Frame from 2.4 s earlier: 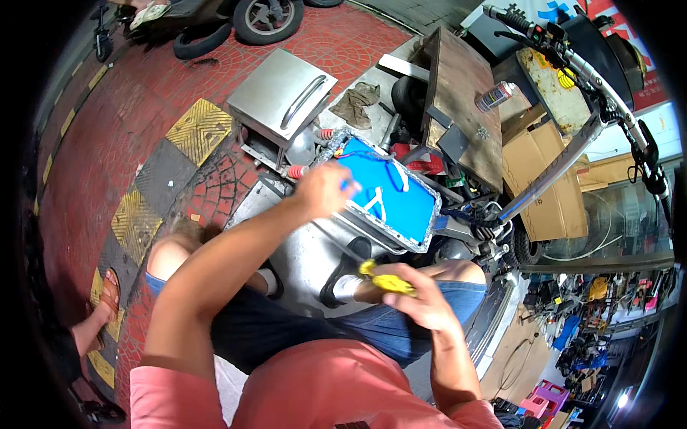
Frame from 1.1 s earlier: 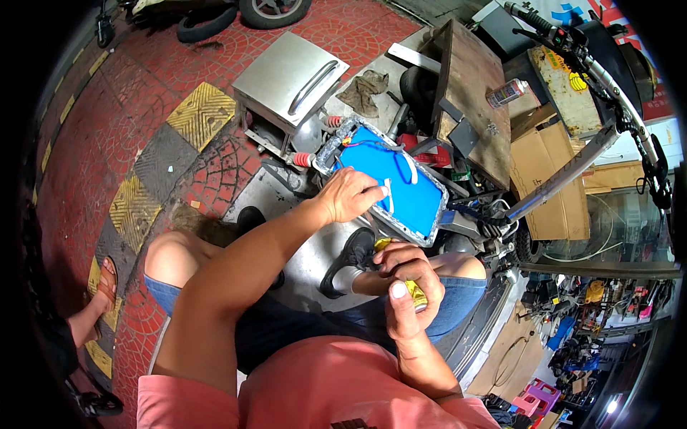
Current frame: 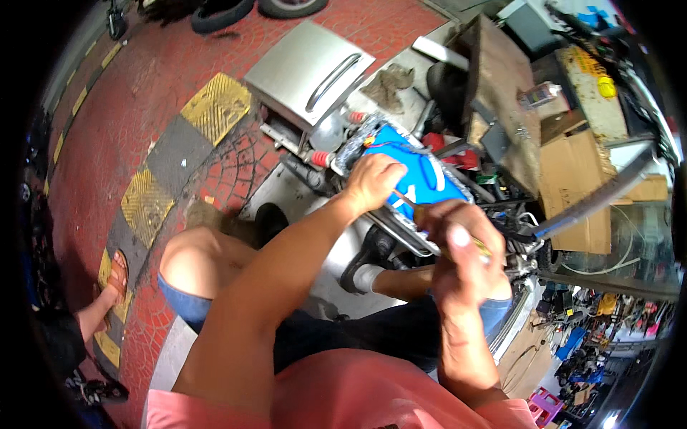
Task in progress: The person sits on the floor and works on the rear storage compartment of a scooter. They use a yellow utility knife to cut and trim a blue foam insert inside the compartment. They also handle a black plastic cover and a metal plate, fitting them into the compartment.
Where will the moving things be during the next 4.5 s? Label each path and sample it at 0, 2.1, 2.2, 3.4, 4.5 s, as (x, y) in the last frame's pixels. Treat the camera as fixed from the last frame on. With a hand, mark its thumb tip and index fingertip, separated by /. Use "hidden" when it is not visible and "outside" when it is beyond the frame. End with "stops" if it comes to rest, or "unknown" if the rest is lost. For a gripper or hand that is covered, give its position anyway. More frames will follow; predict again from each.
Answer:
yellow-handled screwdriver: (459, 236) (323, 61) (322, 59) (326, 58) (399, 215)
grey-sleeved battery cable with red and black wires: (395, 146) (366, 143) (365, 142) (374, 140) (401, 141)
left hand: (405, 169)/(395, 181) (334, 71)/(323, 88) (331, 72)/(320, 88) (333, 70)/(316, 89) (350, 163)/(347, 164)
right hand: (456, 231)/(444, 243) (360, 150)/(373, 134) (362, 150)/(372, 134) (375, 139)/(382, 136) (385, 218)/(392, 214)

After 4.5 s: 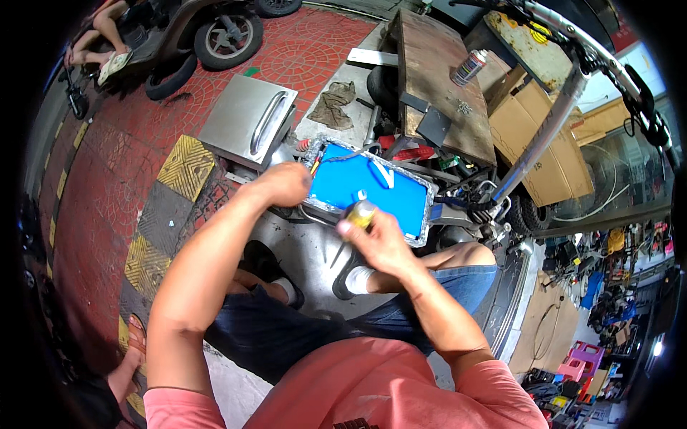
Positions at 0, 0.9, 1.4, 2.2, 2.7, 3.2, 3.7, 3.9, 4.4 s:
yellow-handled screwdriver: (355, 222) (337, 289) stops
grey-sleeved battery cable with red and black wires: (343, 157) (353, 154) (353, 139) (353, 141) (351, 140) (352, 140) (353, 141) (350, 140) (353, 146)
left hand: (305, 190)/(304, 192) (324, 157)/(329, 146) (343, 151)/(334, 147) (338, 147)/(325, 149) (331, 146)/(325, 156) (337, 148)/(333, 157) (341, 155)/(335, 162) (342, 156)/(333, 162) (345, 152)/(340, 159)
right hand: (337, 228)/(346, 223) (325, 170)/(326, 165) (328, 163)/(327, 166) (330, 168)/(329, 172) (332, 162)/(333, 169) (330, 163)/(336, 173) (335, 161)/(335, 172) (336, 170)/(342, 183) (346, 201)/(352, 207)

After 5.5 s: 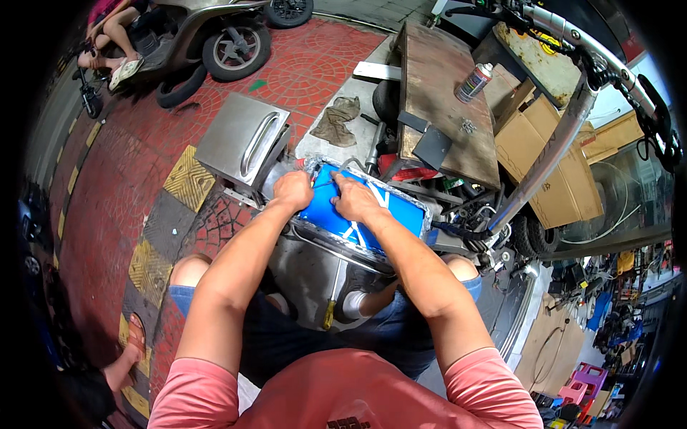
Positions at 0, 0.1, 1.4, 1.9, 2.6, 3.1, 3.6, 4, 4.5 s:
grey-sleeved battery cable with red and black wires: (341, 166) (343, 167) (327, 198) (319, 204) (322, 196) (331, 189) (315, 158) (300, 151) (307, 134)
left hand: (307, 186)/(303, 185) (305, 186)/(302, 185) (325, 198)/(312, 205) (331, 219)/(325, 224) (336, 221)/(334, 223) (313, 212)/(313, 193) (320, 206)/(307, 185) stops
right hand: (336, 201)/(337, 171) (337, 200)/(337, 171) (325, 199)/(332, 203) (326, 203)/(326, 200) (340, 198)/(336, 195) (344, 185)/(358, 176) (317, 166)/(314, 163) (306, 171)/(302, 161) (293, 177)/(288, 168)

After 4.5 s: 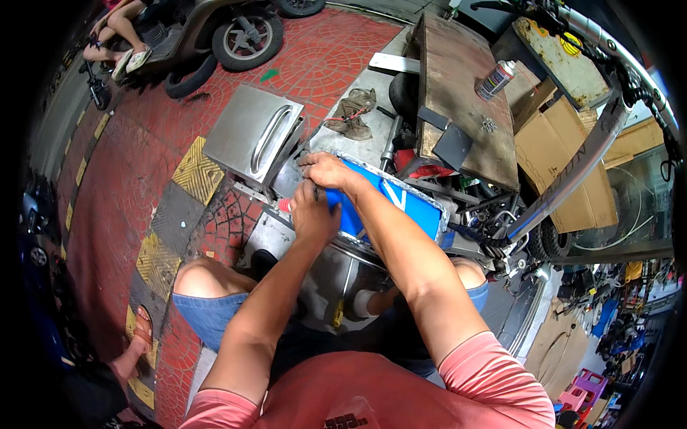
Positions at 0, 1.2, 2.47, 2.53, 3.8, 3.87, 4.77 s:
grey-sleeved battery cable with red and black wires: (320, 129) (319, 137) (325, 142) stops
left hand: (337, 205)/(319, 183) (295, 169)/(298, 161) (306, 163)/(301, 172) (307, 163)/(301, 172) (299, 171)/(298, 174) (298, 172)/(296, 175) (304, 171)/(305, 178)
right hand: (305, 173)/(300, 163) (310, 175)/(311, 169) (320, 218)/(323, 214) (323, 234)/(326, 229) (317, 189)/(323, 185) stops

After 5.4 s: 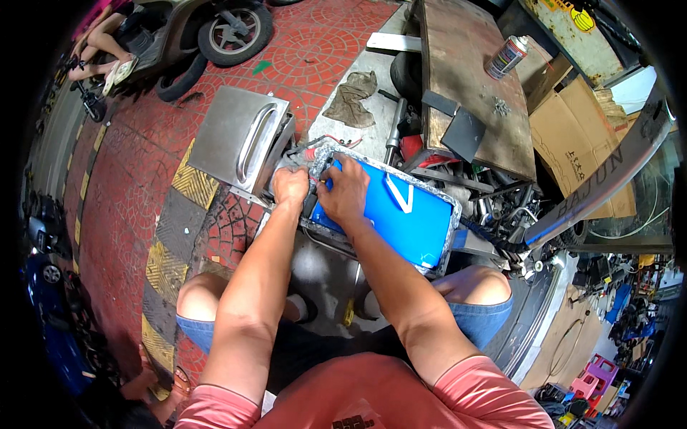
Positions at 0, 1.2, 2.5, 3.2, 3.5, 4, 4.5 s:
grey-sleeved battery cable with red and black wires: (319, 139) (316, 141) (308, 127) (316, 154) (338, 130) (332, 128) (306, 145)
left hand: (302, 167)/(297, 175) (301, 164)/(298, 179) (300, 168)/(295, 185) (311, 170)/(302, 171) (302, 168)/(297, 177) (318, 176)/(313, 180) (304, 177)/(300, 174)
right hand: (320, 186)/(326, 178) (320, 189)/(325, 179) (313, 120)/(318, 124) (293, 203)/(283, 188) (314, 159)/(293, 143) (309, 175)/(289, 164) (285, 198)/(267, 187)

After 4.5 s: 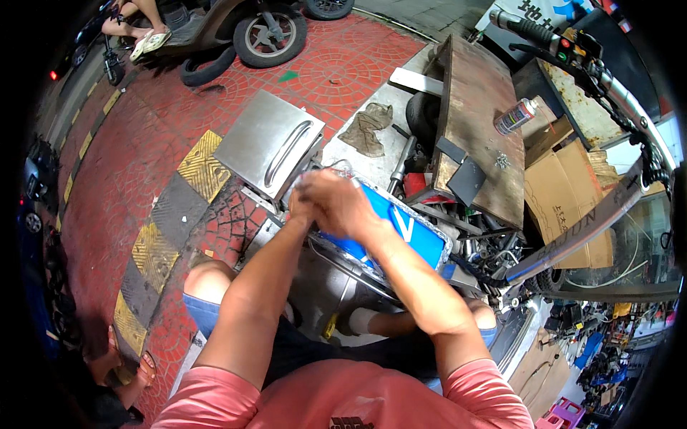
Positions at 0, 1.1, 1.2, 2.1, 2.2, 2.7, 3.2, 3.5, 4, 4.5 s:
grey-sleeved battery cable with red and black wires: (337, 165) (325, 191) (326, 191) (320, 177) (321, 175) (323, 170) hidden hidden hidden hidden
left hand: (324, 193)/(320, 189) (335, 189)/(333, 193) (335, 190)/(332, 194) (343, 197)/(331, 180) (341, 197)/(328, 182) (336, 194)/(324, 182) (322, 176)/(307, 162) (337, 181)/(310, 172) (440, 257)/(420, 237) (421, 307)/(400, 297)
right hand: (315, 207)/(301, 194) (343, 229)/(344, 208) (344, 228)/(345, 208) (361, 231)/(356, 212) (401, 212)/(400, 197) (445, 158)/(458, 147) (522, 376)/(532, 372) (441, 428)/(445, 425) outside outside

